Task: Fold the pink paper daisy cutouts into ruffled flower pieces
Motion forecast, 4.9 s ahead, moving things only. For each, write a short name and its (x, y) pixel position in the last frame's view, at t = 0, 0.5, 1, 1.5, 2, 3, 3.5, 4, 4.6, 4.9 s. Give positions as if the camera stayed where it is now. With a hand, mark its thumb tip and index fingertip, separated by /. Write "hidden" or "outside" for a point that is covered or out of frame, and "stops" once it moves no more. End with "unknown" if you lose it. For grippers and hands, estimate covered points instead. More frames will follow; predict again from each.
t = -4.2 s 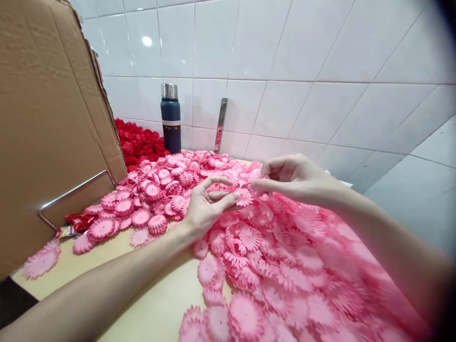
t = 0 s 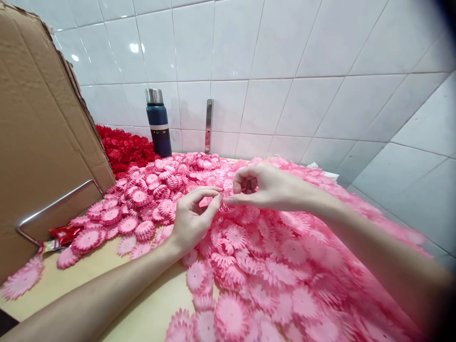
stack of pink paper daisy cutouts: (224, 198) (224, 195) (222, 196) (216, 191) (220, 196) (223, 194) (225, 197) stops
left hand: (220, 197)/(223, 199) (222, 199)/(225, 198) (221, 196)/(215, 201) (220, 197)/(213, 185) (215, 192)/(210, 194) (224, 193)/(224, 189) (228, 198)/(229, 189) (228, 198)/(228, 191) (225, 195)/(223, 191) (227, 200)/(219, 197)
right hand: (227, 204)/(242, 197) (228, 196)/(240, 197) (235, 195)/(250, 195) (221, 194)/(243, 199) (224, 198)/(246, 198) (226, 198)/(231, 207) (228, 208)/(229, 214) (236, 206)/(230, 213) (246, 195)/(251, 203) (235, 195)/(245, 203)

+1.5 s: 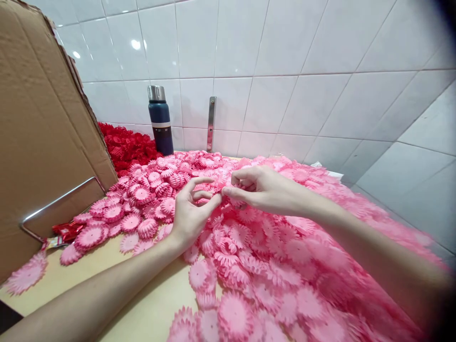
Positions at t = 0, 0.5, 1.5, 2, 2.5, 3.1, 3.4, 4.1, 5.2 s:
stack of pink paper daisy cutouts: (219, 189) (223, 194) (227, 193) (229, 195) (230, 197) (233, 196) (231, 195) (229, 198) (232, 193)
left hand: (224, 195)/(217, 184) (219, 191)/(213, 193) (228, 192)/(228, 188) (232, 197)/(233, 187) (232, 196)/(231, 190) (228, 193)/(227, 189) (231, 199)/(223, 196) (226, 199)/(225, 196) (231, 196)/(230, 185)
right hand: (225, 193)/(247, 197) (228, 196)/(250, 196) (230, 197)/(235, 206) (232, 206)/(232, 213) (240, 204)/(234, 212) (250, 194)/(255, 201) (239, 194)/(249, 201) (243, 202)/(254, 202) (242, 198)/(239, 193)

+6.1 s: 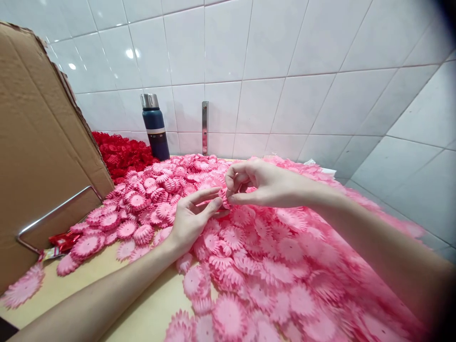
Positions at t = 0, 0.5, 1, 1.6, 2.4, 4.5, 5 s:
stack of pink paper daisy cutouts: (224, 197) (224, 197) (224, 198) (224, 198) (228, 197) (216, 188) (223, 198)
left hand: (224, 200)/(224, 189) (224, 200)/(224, 189) (224, 201)/(225, 190) (225, 201)/(225, 191) (227, 205)/(223, 195) (210, 188)/(207, 185) (223, 206)/(218, 188)
right hand: (232, 200)/(232, 195) (233, 203)/(234, 198) (232, 204)/(234, 199) (233, 203)/(234, 199) (244, 191)/(236, 200) (230, 195)/(243, 199) (233, 167)/(253, 192)

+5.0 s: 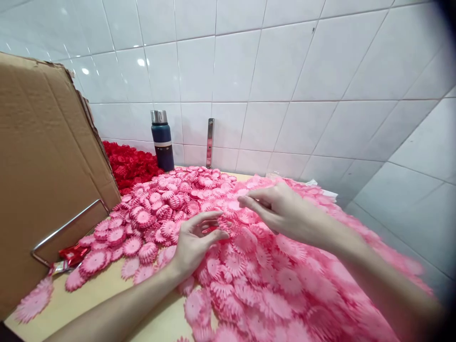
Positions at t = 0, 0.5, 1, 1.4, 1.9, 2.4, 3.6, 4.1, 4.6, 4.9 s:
stack of pink paper daisy cutouts: (227, 224) (232, 231) (244, 247) (242, 246) (242, 247) (243, 249) (238, 241) (239, 243) (237, 239) (235, 240)
left hand: (228, 232)/(223, 213) (233, 242)/(231, 220) (242, 256)/(245, 235) (242, 255)/(246, 239) (243, 257)/(245, 238) (243, 258)/(246, 240) (237, 245)/(239, 233) (234, 245)/(241, 247) (236, 240)/(237, 248) (234, 239)/(236, 246)
right hand: (239, 199)/(257, 223) (251, 202)/(245, 207) (250, 239)/(253, 264) (247, 252)/(243, 252) (246, 251)/(244, 255) (246, 253)/(245, 257) (241, 249)/(240, 255) (241, 252)/(242, 254) (239, 250)/(239, 251) (238, 254)/(237, 253)

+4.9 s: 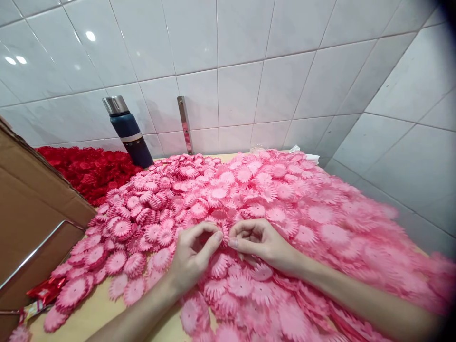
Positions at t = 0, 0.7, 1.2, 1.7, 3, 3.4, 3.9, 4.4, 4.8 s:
left hand: (222, 233)/(226, 240) (218, 229)/(219, 238) (207, 224)/(208, 225) (225, 235)/(227, 241) (219, 237)/(222, 238) (205, 225)/(210, 230) (212, 236)/(217, 240) (217, 244)/(216, 241) (215, 228)/(197, 233)
right hand: (228, 250)/(228, 246) (232, 236)/(236, 239) (232, 232)/(235, 235) (229, 238)/(229, 240) (226, 251)/(231, 238) (230, 229)/(236, 236) (240, 231)/(230, 237) (236, 233)/(241, 245) (230, 232)/(247, 248)

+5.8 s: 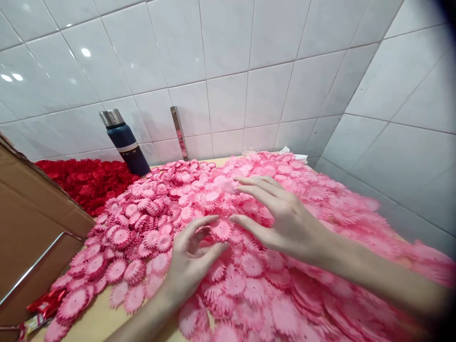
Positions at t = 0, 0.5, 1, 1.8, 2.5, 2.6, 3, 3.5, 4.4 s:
stack of pink paper daisy cutouts: (222, 229) (224, 233) (226, 230) (224, 241) (232, 240) (234, 244) (214, 227) (226, 234) (233, 244)
left hand: (224, 243)/(219, 220) (225, 246)/(227, 222) (218, 239)/(218, 221) (224, 250)/(224, 237) (207, 229)/(205, 237) (205, 222)/(205, 234) (209, 224)/(206, 227) (225, 239)/(225, 243) (232, 249)/(234, 258)
right hand: (235, 213)/(230, 194) (230, 239)/(232, 245) (240, 229)/(240, 235) (232, 242)/(244, 248) (229, 247)/(257, 242) (234, 247)/(261, 244) (238, 209)/(255, 221) (228, 254)/(233, 229) (232, 263)/(239, 237)

